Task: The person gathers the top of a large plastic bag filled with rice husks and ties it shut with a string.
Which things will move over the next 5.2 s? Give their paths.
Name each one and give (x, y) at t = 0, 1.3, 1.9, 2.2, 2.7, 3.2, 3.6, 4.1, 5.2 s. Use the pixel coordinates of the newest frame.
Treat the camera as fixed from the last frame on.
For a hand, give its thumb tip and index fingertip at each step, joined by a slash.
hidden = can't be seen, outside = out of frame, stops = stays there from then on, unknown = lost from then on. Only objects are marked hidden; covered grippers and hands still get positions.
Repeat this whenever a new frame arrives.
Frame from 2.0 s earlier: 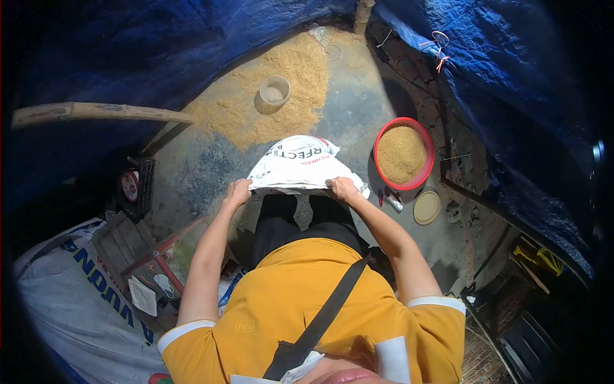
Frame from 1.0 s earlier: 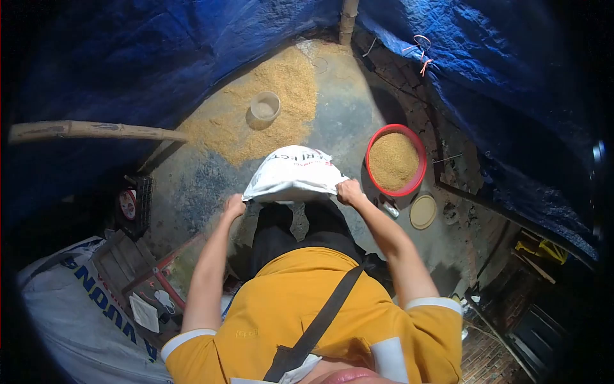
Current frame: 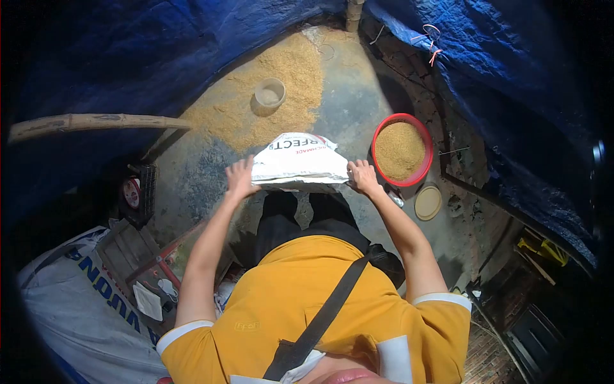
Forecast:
white printed plastic sack: (299, 161) (297, 161) (290, 161) (288, 164) (287, 165) (288, 169) (294, 165) (298, 168) (306, 161)
left hand: (259, 187)/(250, 159) (267, 181)/(271, 175) (264, 182)/(264, 174) (251, 196)/(241, 178) (242, 191)/(244, 186) (245, 192)/(245, 190) (234, 180)/(236, 179) (242, 190)/(238, 179) (277, 178)/(279, 174)
right hand: (348, 179)/(351, 168) (340, 176)/(339, 173) (337, 178)/(335, 167) (310, 180)/(302, 162) (324, 173)/(326, 174) (320, 185)/(322, 185) (335, 179)/(339, 178) (333, 190)/(335, 186) (346, 182)/(348, 183)

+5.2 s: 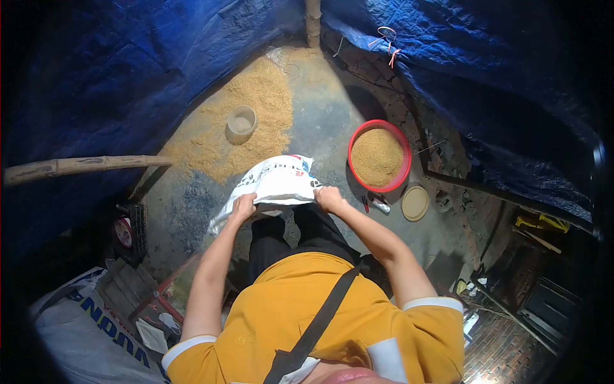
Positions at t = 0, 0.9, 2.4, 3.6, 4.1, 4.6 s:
white printed plastic sack: (278, 183) (271, 183) (253, 197) (271, 193) stops
left hand: (253, 204)/(254, 200) (246, 205)/(245, 201) (209, 219)/(211, 218) (262, 203)/(261, 215) (250, 191)/(253, 188) (240, 190)/(241, 186)
right hand: (319, 198)/(322, 199) (313, 202)/(312, 195) (294, 196)/(300, 198) (312, 196)/(312, 193) (302, 186)/(305, 191) (310, 201)/(309, 195)

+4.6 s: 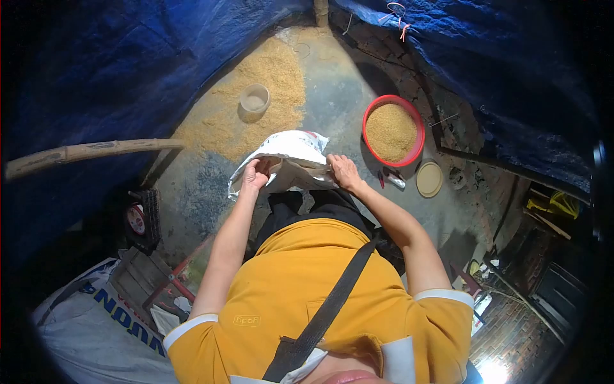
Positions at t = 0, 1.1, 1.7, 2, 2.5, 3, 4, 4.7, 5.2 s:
white printed plastic sack: (290, 161) (280, 164) (286, 163) (292, 162) (287, 158) (276, 155) (271, 163) (271, 157) (267, 154)
left hand: (259, 159)/(260, 155) (255, 170)/(256, 170) (229, 171)/(239, 171) (243, 174)/(247, 174) (226, 154)/(232, 155) (222, 151)/(234, 159) (230, 199)/(221, 183) (265, 178)/(267, 171) (278, 171)/(282, 165)
right hand: (332, 167)/(331, 160) (325, 170)/(324, 164) (342, 176)/(342, 173) (344, 179)/(348, 183) (352, 159)/(354, 170) (334, 156)/(336, 151) (329, 152)/(326, 151) (307, 166)/(304, 163) (301, 171)/(298, 158)

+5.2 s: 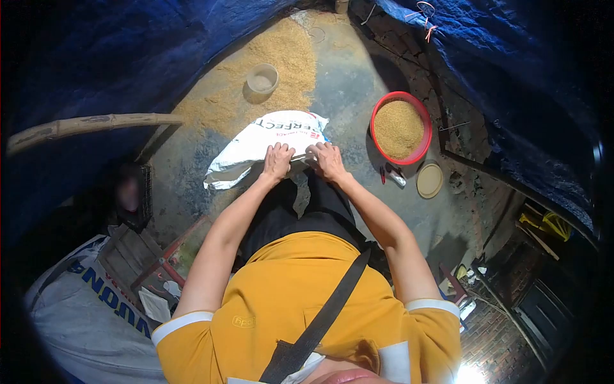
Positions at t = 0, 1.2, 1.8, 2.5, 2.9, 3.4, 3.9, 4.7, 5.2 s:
white printed plastic sack: (276, 140) (280, 144) (286, 139) (290, 140) (289, 139) (288, 138) (285, 137) (284, 145) (287, 147)
left hand: (286, 159)/(291, 154) (263, 167)/(265, 145) (291, 157)/(291, 152) (278, 153)/(282, 147) (281, 159)/(278, 143) (278, 159)/(277, 143) (286, 156)/(269, 140) (256, 195)/(253, 189) (267, 246)/(261, 245)
right hand: (311, 162)/(310, 148) (304, 154)/(307, 146) (294, 157)/(302, 142) (284, 175)/(289, 143) (293, 154)/(301, 146) (283, 164)/(292, 144) (281, 163)/(298, 140) (275, 184)/(266, 165) (275, 250)/(265, 243)

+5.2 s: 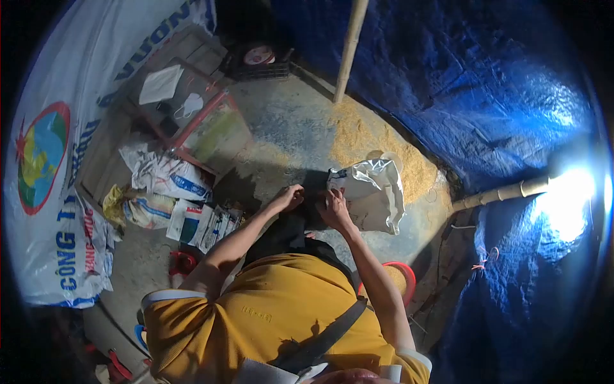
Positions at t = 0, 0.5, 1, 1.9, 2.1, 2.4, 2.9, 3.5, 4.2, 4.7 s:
pink plastic string: hidden hidden hidden hidden hidden (203, 57) (278, 139) (372, 201) (436, 223) (370, 173)
left hand: (303, 198)/(301, 192) (253, 174)/(254, 169) (218, 107)/(216, 101) (191, 105)/(189, 103) (204, 83)/(201, 81) (201, 65)/(204, 63) (293, 127)/(300, 127) (332, 146)/(329, 153) (409, 126)/(421, 134) (414, 189)/(414, 192)
right hand: (320, 205)/(323, 193) (272, 192)/(272, 180) (250, 146)/(254, 138) (274, 157)/(282, 155) (274, 160)/(283, 156) (270, 155)/(276, 152) (303, 145)/(306, 147) (401, 248)/(401, 250) (424, 234)/(414, 235) (435, 201)/(424, 203)

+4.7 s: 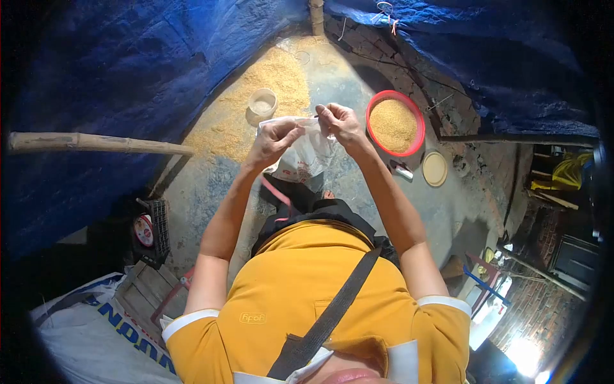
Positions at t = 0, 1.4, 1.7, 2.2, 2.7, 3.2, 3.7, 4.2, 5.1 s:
white printed plastic sack: (300, 154) (293, 143) (290, 145) (285, 145) (291, 144) (292, 141) (297, 143) stops
pink plastic string: (275, 190) (309, 161) (282, 194) (281, 195) (280, 196) (279, 198) (305, 150) (260, 196) (289, 202)
left hand: (300, 133)/(303, 130) (309, 157)/(303, 148) (314, 151)/(312, 145) (312, 152)/(312, 149) (307, 146)/(305, 143) (313, 147)/(313, 143) (299, 149)/(297, 146) (289, 136)/(286, 123) (299, 151)/(298, 146)
right hand: (319, 108)/(319, 122) (342, 136)/(339, 130) (338, 137)/(337, 119) (315, 157)/(313, 142) (329, 154)/(329, 145) (314, 154)/(317, 140) (320, 152)/(323, 142) (315, 146)/(316, 138) (299, 153)/(303, 135)

